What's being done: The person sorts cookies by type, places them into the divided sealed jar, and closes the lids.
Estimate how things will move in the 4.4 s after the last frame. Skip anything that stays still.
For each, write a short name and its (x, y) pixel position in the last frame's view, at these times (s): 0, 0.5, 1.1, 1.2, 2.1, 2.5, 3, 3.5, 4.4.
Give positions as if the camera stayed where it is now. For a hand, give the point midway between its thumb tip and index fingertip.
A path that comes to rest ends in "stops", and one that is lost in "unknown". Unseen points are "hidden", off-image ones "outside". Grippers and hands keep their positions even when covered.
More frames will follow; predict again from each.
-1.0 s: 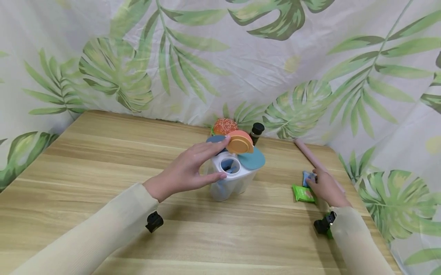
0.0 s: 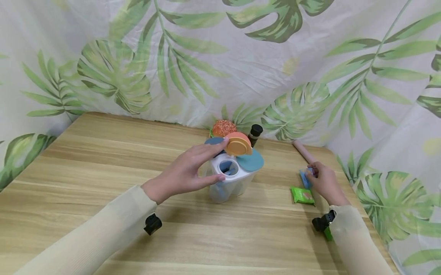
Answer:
blue cookie packet: (306, 177) (297, 162) (279, 150) (273, 153) (231, 163) (228, 166) stops
right hand: (297, 170) (288, 157) (276, 150) (270, 151) (228, 163) (225, 167) (224, 172) (221, 175) (239, 158)

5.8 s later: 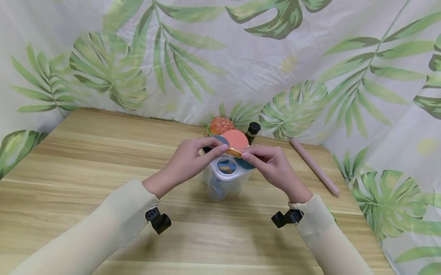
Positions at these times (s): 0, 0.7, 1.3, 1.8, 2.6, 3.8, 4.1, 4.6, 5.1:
left hand: (219, 150) (215, 160) (212, 164) (212, 165) (212, 166) (201, 150) (197, 159) (201, 162) (193, 144)
right hand: (232, 156) (228, 168) (225, 174) (224, 175) (223, 176) (244, 141) (243, 137) (242, 139) (247, 147)

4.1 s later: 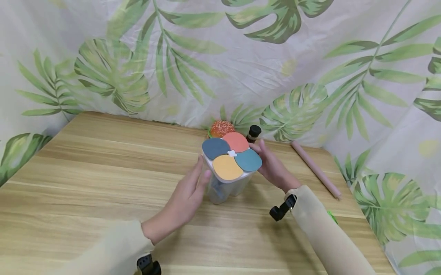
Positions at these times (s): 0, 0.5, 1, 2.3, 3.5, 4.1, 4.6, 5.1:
left hand: (198, 161) (201, 164) (194, 146) (196, 134) (210, 166) (210, 167) (211, 164) (211, 161)
right hand: (243, 140) (243, 141) (248, 149) (254, 157) (227, 173) (228, 172) (228, 167) (228, 157)

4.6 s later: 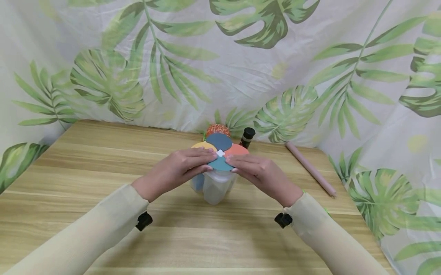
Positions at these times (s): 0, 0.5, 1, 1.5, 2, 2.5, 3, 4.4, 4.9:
green cookie packet: (297, 193) (297, 193) (297, 193) (297, 193) (297, 193) (297, 193) (297, 193) (297, 199) (281, 182)
right hand: (222, 168) (222, 159) (223, 149) (222, 147) (225, 148) (256, 155) (279, 185) (281, 191) (273, 175)

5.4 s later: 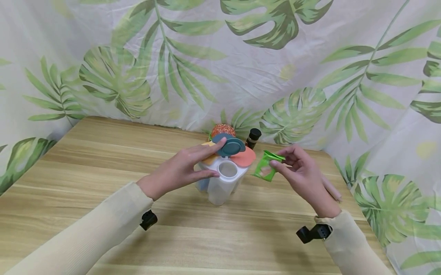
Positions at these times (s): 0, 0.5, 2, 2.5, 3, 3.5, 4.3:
green cookie packet: (269, 166) (241, 158) (226, 166) (224, 170) (219, 190) stops
right hand: (265, 160) (241, 156) (222, 173) (221, 174) (219, 179) (223, 179) (288, 199)

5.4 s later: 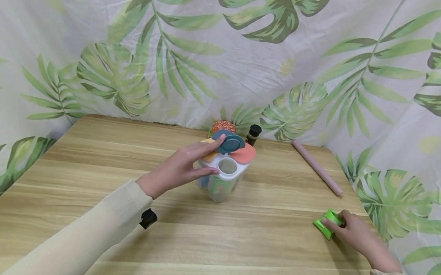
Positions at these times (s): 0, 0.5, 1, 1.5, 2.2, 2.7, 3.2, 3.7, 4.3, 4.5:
green cookie packet: (328, 224) (330, 217) (329, 214) (306, 194) (264, 162) (233, 150) (221, 148) (226, 152) (223, 160) (220, 160)
right hand: (320, 220) (322, 212) (318, 206) (297, 187) (264, 160) (238, 152) (228, 154) (225, 158) (219, 168) (220, 169)

